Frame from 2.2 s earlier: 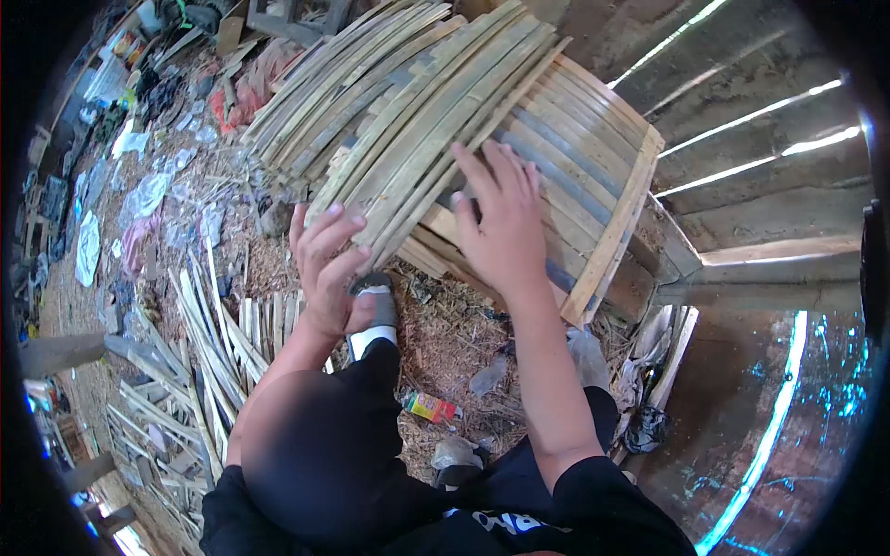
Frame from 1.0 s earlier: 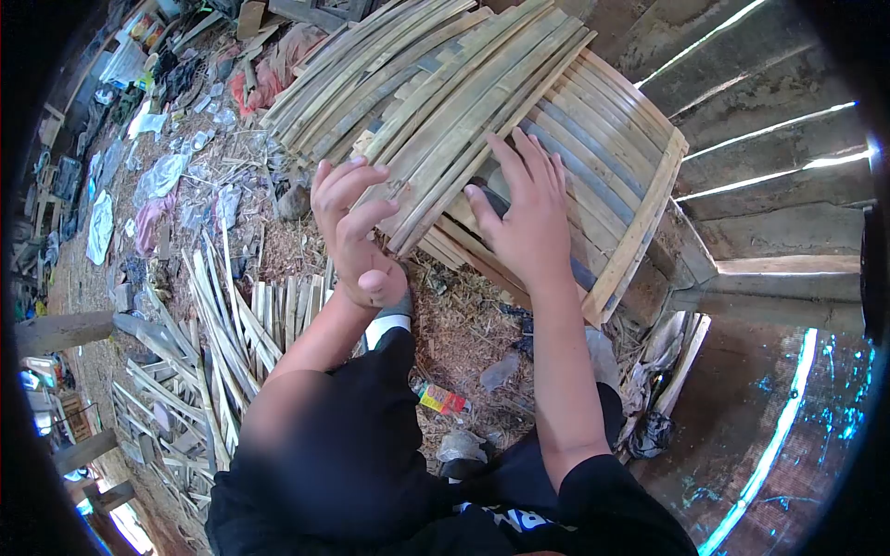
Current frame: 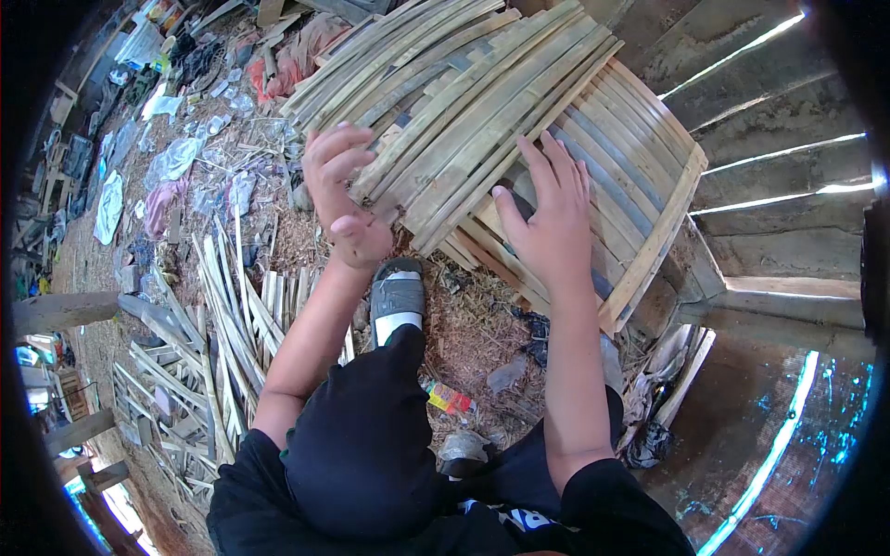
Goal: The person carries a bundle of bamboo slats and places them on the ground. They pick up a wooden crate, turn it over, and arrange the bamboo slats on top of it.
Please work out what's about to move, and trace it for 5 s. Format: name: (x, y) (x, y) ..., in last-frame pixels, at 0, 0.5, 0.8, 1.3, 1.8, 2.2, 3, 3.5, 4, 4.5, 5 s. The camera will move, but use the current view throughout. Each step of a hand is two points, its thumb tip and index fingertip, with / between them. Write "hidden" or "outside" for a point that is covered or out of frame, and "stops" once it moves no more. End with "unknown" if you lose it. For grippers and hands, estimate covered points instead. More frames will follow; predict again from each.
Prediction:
row of bamboo slats: (489, 122) (491, 122) (491, 120) (507, 109) (518, 95) (513, 82) (508, 97) (522, 93) (520, 94) (518, 92) (519, 84)
left hand: (344, 224)/(369, 151) (353, 229)/(382, 161) (420, 256)/(420, 194) (435, 208)/(439, 155) (461, 181)/(461, 129) (472, 163)/(462, 107) (380, 113)/(391, 85) (410, 132)/(426, 104) (400, 132)/(413, 108) (401, 144)/(409, 121) (327, 244)/(342, 223)
right hand: (502, 190)/(525, 141) (504, 190)/(530, 137) (511, 188)/(532, 138) (522, 187)/(527, 135) (522, 189)/(528, 135) (519, 186)/(523, 127) (515, 183)/(529, 133) (511, 186)/(522, 135) (510, 186)/(528, 134) (510, 186)/(520, 135) (500, 189)/(520, 136)

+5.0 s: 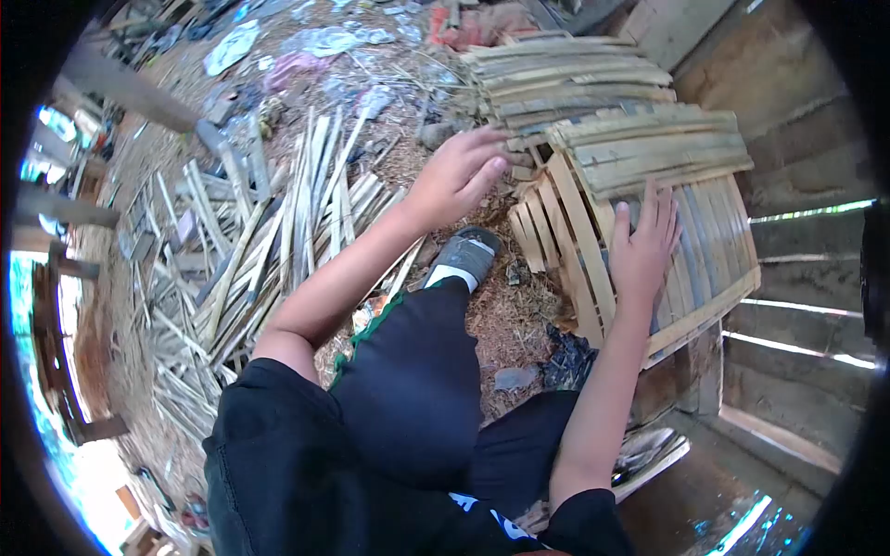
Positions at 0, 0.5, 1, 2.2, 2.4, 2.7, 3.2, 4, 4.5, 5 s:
wide pale bamboo slat: hidden hidden hidden hidden hidden hidden (287, 210) (202, 214) (276, 88) (654, 143)
dark blue-gray slat: hidden hidden hidden hidden hidden hidden (280, 244) (190, 234) (251, 120) (620, 119)
long pale bamboo slats: hidden hidden hidden hidden hidden hidden (261, 216) (173, 234) (223, 108) (582, 67)
thin bamboo strip: hidden hidden hidden hidden hidden hidden hidden (174, 196) (232, 60) (610, 70)
left hand: (499, 161)/(509, 157) (268, 310)/(267, 301) (170, 324)/(182, 318) (249, 315)/(240, 306) (254, 275)/(241, 267) (295, 240)/(269, 245) (272, 262)/(265, 256) (201, 297)/(192, 286) (258, 216)/(266, 194) (577, 230)/(573, 204)
right hand: (623, 206)/(653, 179) (616, 209)/(642, 183) (605, 216)/(642, 187) (606, 212)/(641, 187) (605, 209)/(633, 184) (605, 210)/(631, 184) (606, 211)/(632, 185) (603, 209)/(632, 186) (558, 224)/(581, 197) (576, 256)/(574, 250)

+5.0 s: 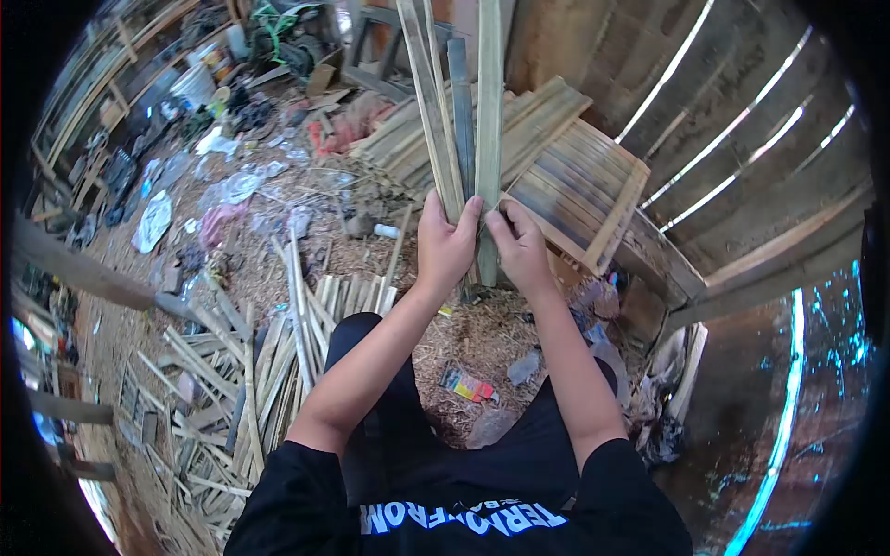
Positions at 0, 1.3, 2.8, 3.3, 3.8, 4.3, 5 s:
wide pale bamboo slat: (488, 132) (526, 157) (542, 157) (536, 156) (532, 157) (526, 160) (535, 158)
dark blue-gray slat: (463, 132) (391, 183) (404, 160) (386, 171) (398, 176) (408, 176) (376, 182)
long pale bamboo slats: (431, 118) (359, 167) (371, 149) (354, 162) (366, 165) (378, 164) (345, 169)
thin bamboo strip: (445, 111) (368, 158) (377, 136) (360, 149) (370, 156) (387, 157) (352, 162)
left hand: (476, 200)/(467, 192) (409, 221)/(402, 222) (430, 208)/(424, 215) (415, 210)/(408, 217) (423, 214)/(416, 219) (428, 215)/(422, 224) (383, 209)/(392, 216)
right hand: (487, 218)/(486, 220) (513, 246)/(529, 229) (527, 189)/(537, 173) (518, 176)/(539, 163) (517, 182)/(529, 166) (509, 184)/(525, 167) (457, 189)/(443, 166)

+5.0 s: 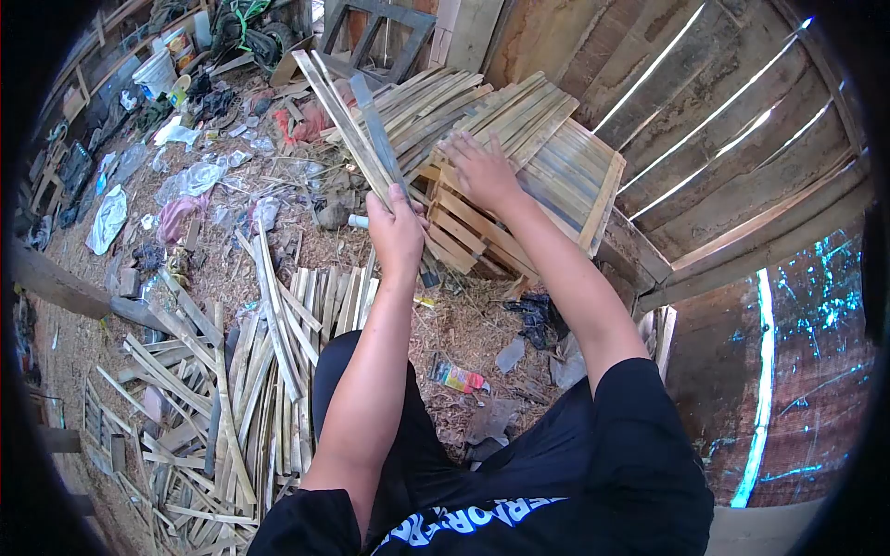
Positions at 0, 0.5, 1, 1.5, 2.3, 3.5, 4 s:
dark blue-gray slat: (385, 156) (521, 177) (542, 195) (557, 191) (559, 167) (604, 190) (596, 193)
long pale bamboo slats: (352, 139) (498, 154) (460, 151) (450, 170) (449, 155) (482, 185) (496, 184)
thin bamboo strip: (360, 132) (514, 149) (473, 146) (465, 166) (465, 151) (501, 184) hidden
left hand: (393, 184)/(400, 193) (499, 232)/(495, 228) (472, 231)/(467, 222) (465, 234)/(461, 225) (465, 230)/(458, 225) (485, 249)/(475, 250) (497, 246)/(488, 251)
right hand: (458, 170)/(444, 146) (503, 208)/(500, 213) (551, 185)/(544, 194) (524, 230)/(549, 191) (536, 188)/(541, 180) (585, 205)/(606, 204) (568, 222)/(598, 209)

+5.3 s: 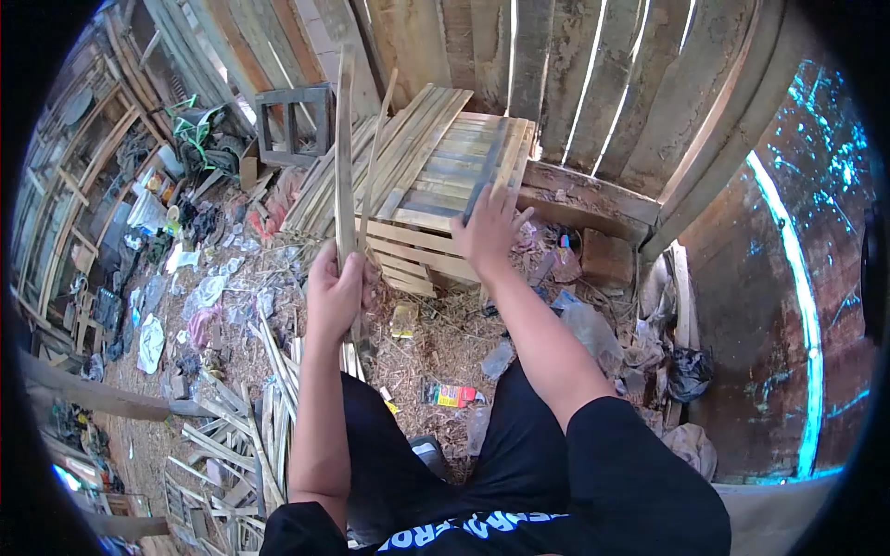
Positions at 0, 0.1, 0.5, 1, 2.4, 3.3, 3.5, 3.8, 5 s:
long pale bamboo slats: (343, 181) (335, 165) (384, 145) (425, 146) (369, 154) stops
thin bamboo strip: (370, 174) (363, 164) (400, 188) (434, 211) (302, 208) (304, 218) (299, 217) (298, 220) (293, 173)
left hand: (356, 251)/(361, 250) (347, 231)/(351, 231) (376, 215)/(378, 212) (387, 232)/(387, 228) (289, 200)/(287, 201) (282, 211)/(283, 211) (279, 214)/(277, 214) (276, 216)/(280, 218) (254, 214)/(258, 219)
right hand: (461, 217)/(494, 186) (467, 209)/(495, 180) (407, 185)/(397, 191) (420, 193)/(418, 196) (305, 225)/(306, 206) (305, 236)/(308, 220) (297, 228)/(301, 212) (296, 227)/(297, 214) (282, 222)/(288, 211)

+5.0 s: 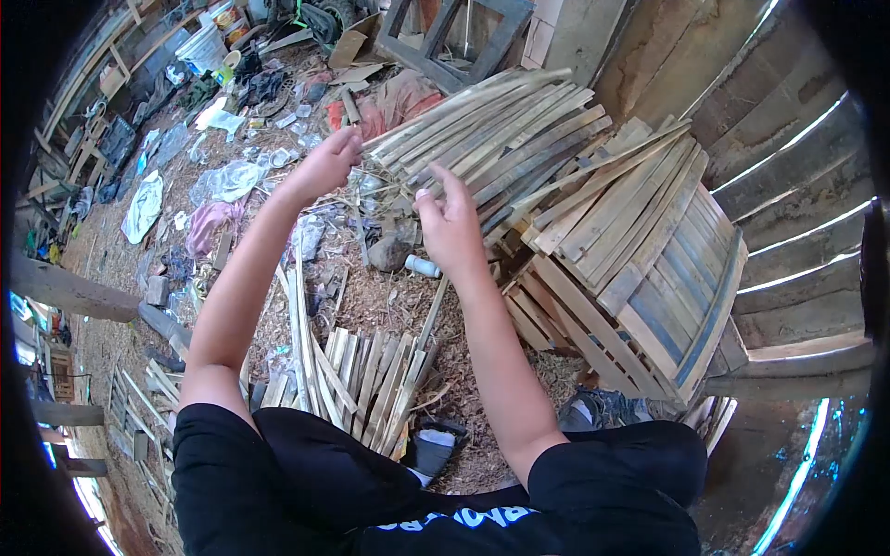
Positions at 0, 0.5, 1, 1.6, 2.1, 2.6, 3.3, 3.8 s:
thin bamboo strip: (466, 108) (448, 102) (454, 101) (455, 101) (458, 101) (488, 93) hidden hidden
left hand: (361, 137)/(364, 145) (380, 136)/(375, 141) (389, 141)/(386, 139) (412, 161)/(413, 149) (406, 164)/(406, 155) (448, 133)/(444, 128) (600, 219)/(583, 183) (598, 214)/(588, 182)
right hand: (420, 191)/(432, 169) (437, 218)/(438, 201) (422, 221)/(420, 208) (431, 217)/(428, 203) (434, 216)/(432, 199) (497, 206)/(493, 180) (645, 247)/(663, 256) (650, 242)/(656, 248)

